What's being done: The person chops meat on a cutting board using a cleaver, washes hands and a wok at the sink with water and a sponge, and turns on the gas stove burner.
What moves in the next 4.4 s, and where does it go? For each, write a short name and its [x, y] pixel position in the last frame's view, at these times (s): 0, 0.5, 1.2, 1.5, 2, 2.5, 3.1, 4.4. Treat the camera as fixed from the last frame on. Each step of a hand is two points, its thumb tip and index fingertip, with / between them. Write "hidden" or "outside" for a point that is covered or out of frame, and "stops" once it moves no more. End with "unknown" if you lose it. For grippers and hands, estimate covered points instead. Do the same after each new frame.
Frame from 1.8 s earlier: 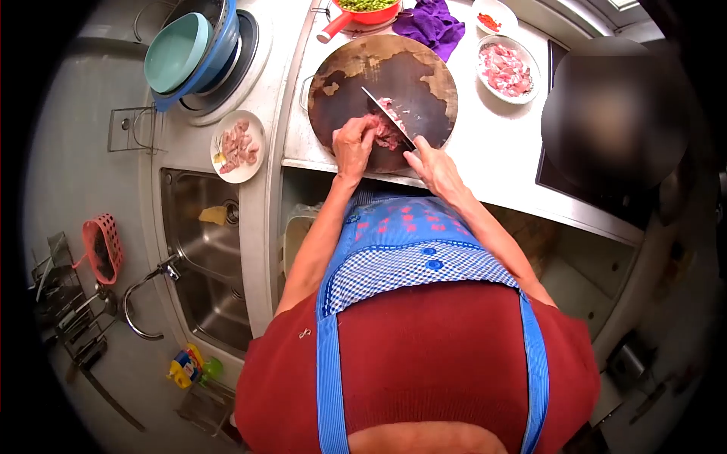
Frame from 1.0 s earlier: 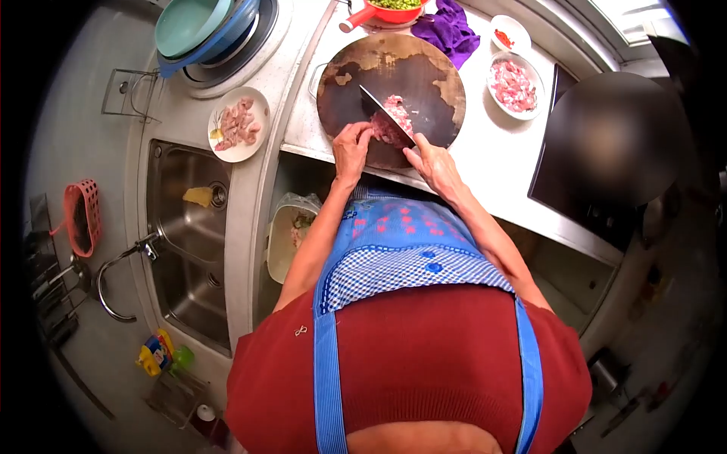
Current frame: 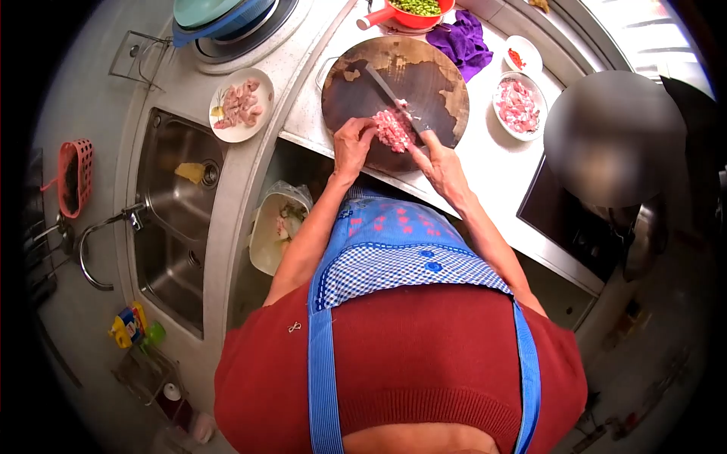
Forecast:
steel cleaver: [395, 101] [379, 102] [376, 107] [373, 106] [383, 127] [384, 129] [390, 139] [394, 83]
left hand: [374, 130]/[373, 124] [366, 137]/[368, 133] [342, 153]/[345, 146] [346, 158]/[344, 145] [324, 186]/[318, 167] [322, 188]/[318, 172] [320, 186]/[316, 170] [325, 158]/[326, 143]
right hand: [412, 150]/[423, 144] [413, 141]/[418, 132] [417, 136]/[424, 129] [419, 127]/[423, 121] [423, 135]/[422, 129] [422, 138]/[422, 128] [428, 140]/[432, 130] [411, 123]/[421, 120]

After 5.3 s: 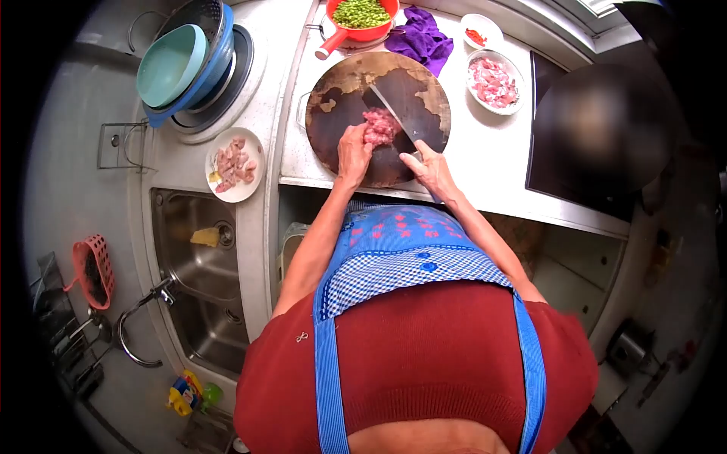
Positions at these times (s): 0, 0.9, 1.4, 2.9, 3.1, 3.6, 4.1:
steel cleaver: [394, 117] [381, 128] [381, 136] [380, 133] [368, 140] [365, 141] [406, 110]
pile of chopped raw meat: [379, 126] [367, 140] [366, 143] [369, 141] [369, 141] [369, 141] [372, 135]
left hand: [368, 142]/[366, 125] [370, 150]/[354, 137] [370, 155]/[352, 138] [347, 164]/[339, 150] [342, 169]/[333, 154] [335, 180]/[326, 168] [392, 137]/[362, 129]
right hand: [406, 157]/[411, 152] [400, 169]/[403, 156] [401, 174]/[406, 162] [405, 168]/[407, 158] [396, 173]/[398, 158] [400, 177]/[402, 165] [426, 130]/[430, 138]

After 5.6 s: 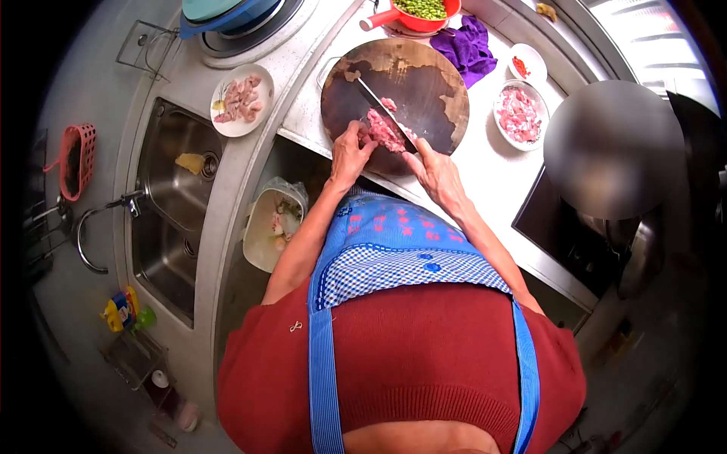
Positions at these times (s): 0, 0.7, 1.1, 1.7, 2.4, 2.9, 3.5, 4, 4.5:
steel cleaver: [386, 113] [436, 129] [418, 144] [405, 138] [438, 142] [410, 126] [434, 158] [370, 136] [401, 120]
pile of chopped raw meat: [384, 129] [396, 134] [398, 134] [392, 132] [394, 128] [387, 128] [385, 136] [362, 120] [394, 108]
left hand: [375, 143]/[365, 134] [386, 141]/[395, 106] [398, 115]/[398, 112] [386, 129]/[380, 126] [391, 111]/[396, 98] [380, 130]/[381, 91] [394, 154]/[374, 109] [379, 133]/[357, 103] [367, 93]/[367, 81]
right hand: [407, 157]/[414, 143] [437, 158]/[433, 165] [418, 182]/[419, 180] [416, 179]/[425, 173] [445, 180]/[443, 182] [428, 172]/[436, 159] [439, 189]/[436, 187] [376, 167]/[376, 171] [431, 167]/[444, 143]

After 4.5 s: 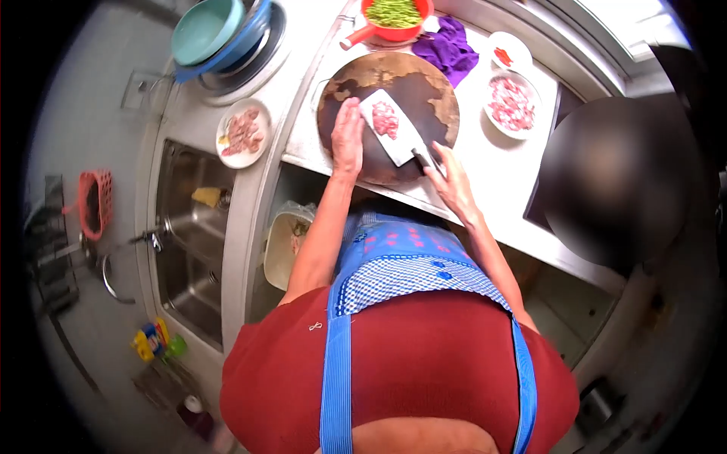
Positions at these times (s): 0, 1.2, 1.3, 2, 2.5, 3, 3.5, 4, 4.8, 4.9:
large domed steel wok lid: hidden hidden hidden hidden [661, 232] [661, 232] [661, 232] [661, 232] [672, 272] [673, 300]
left hand: [353, 109]/[353, 98] [175, 301]/[175, 299] [166, 283]/[165, 281] [176, 285]/[176, 280] [174, 286]/[172, 289] [166, 319]/[163, 319] [254, 290]/[241, 272] [445, 272]/[441, 267] [541, 241]/[545, 240] [568, 257]/[573, 256]
right hand: [427, 170]/[436, 145] [162, 244]/[162, 240] [165, 256]/[164, 250] [166, 292]/[169, 291] [155, 245]/[159, 251] [148, 314]/[148, 310] [309, 340]/[301, 320] [495, 338]/[498, 327] [692, 255]/[693, 249] [685, 287]/[687, 282]

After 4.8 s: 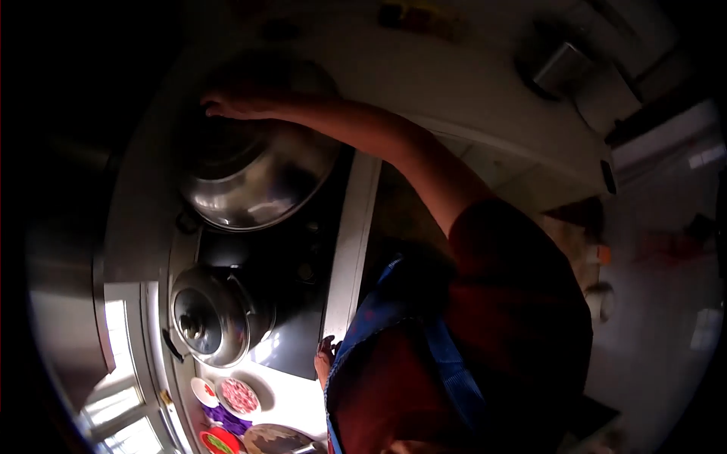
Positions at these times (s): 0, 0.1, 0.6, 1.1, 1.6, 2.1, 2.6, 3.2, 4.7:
large domed steel wok lid: [259, 148] [295, 121] [525, 143] [525, 109] [540, 14] hidden hidden hidden hidden
black two-handled wok: [233, 210] [233, 210] [233, 210] [233, 210] [244, 127] [399, 301] outside outside outside
left hand: [332, 347]/[330, 339] [332, 333]/[330, 322] [353, 235]/[344, 224] [253, 138]/[234, 141] [184, 232]/[179, 240] [332, 325]/[312, 327] outside outside outside
right hand: [207, 118]/[206, 106] [267, 83]/[262, 70] [540, 133]/[542, 129] [517, 77]/[515, 76] [283, 63]/[281, 71] [347, 60]/[343, 66] [325, 381]/[305, 382] outside outside

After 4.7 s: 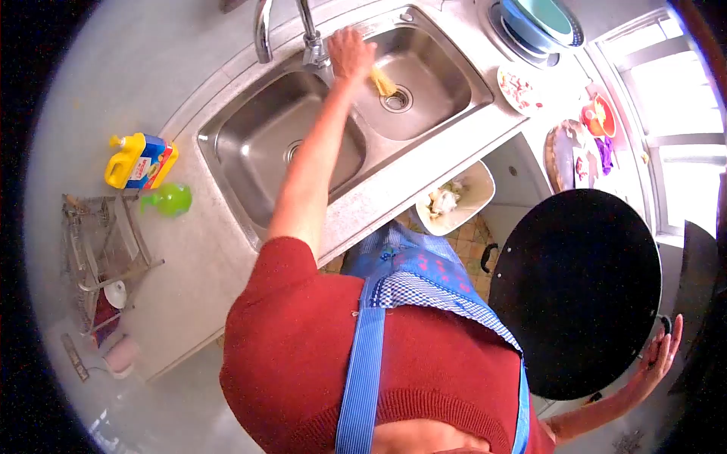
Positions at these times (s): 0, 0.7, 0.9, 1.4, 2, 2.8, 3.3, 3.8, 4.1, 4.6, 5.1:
black two-handled wok: [575, 295] [424, 160] [408, 149] [331, 181] [252, 183] [236, 180] [216, 194] [191, 201] [194, 199] [210, 194] [225, 189]
yellow sponge: [382, 82] [382, 82] [382, 82] [382, 82] [382, 82] [335, 97] [295, 138] [287, 146] [221, 182] [244, 218] [383, 97]
left hand: [372, 41]/[358, 36] [322, 132]/[342, 144] [316, 108]/[322, 116] [225, 168]/[236, 165] [181, 263]/[185, 258] [177, 254]/[182, 250] [181, 259]/[183, 252] [183, 256]/[184, 248] [183, 255]/[183, 249] [179, 254]/[179, 247] [182, 260]/[181, 252]
right hand: [666, 340]/[676, 322] [699, 150]/[701, 107] [681, 102]/[658, 63] [504, 103]/[494, 99] [303, 102]/[307, 93] [336, 96]/[337, 81] [296, 142]/[293, 131] [281, 152]/[280, 146] [221, 189]/[214, 172] [248, 222]/[241, 210] [303, 105]/[311, 92]

